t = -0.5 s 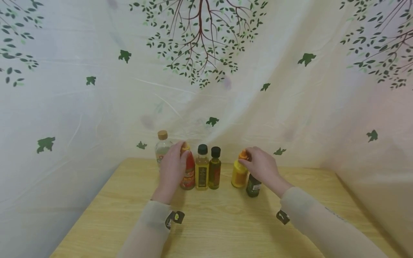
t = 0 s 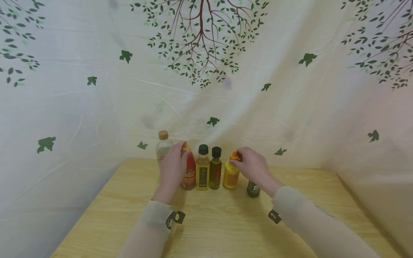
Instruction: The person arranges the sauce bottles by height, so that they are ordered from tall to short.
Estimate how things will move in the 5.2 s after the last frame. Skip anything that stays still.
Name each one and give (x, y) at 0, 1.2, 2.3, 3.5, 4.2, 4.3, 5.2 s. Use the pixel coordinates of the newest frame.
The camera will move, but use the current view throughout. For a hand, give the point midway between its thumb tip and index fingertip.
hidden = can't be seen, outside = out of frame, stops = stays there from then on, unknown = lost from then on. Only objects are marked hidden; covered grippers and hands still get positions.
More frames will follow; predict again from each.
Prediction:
small dark bottle with black cap: (254, 188) (254, 188) (255, 181) (256, 181) (258, 179) (258, 178) (247, 175)
right hand: (232, 159) (239, 157) (253, 167) (256, 171) (258, 168) (258, 168) (247, 164)

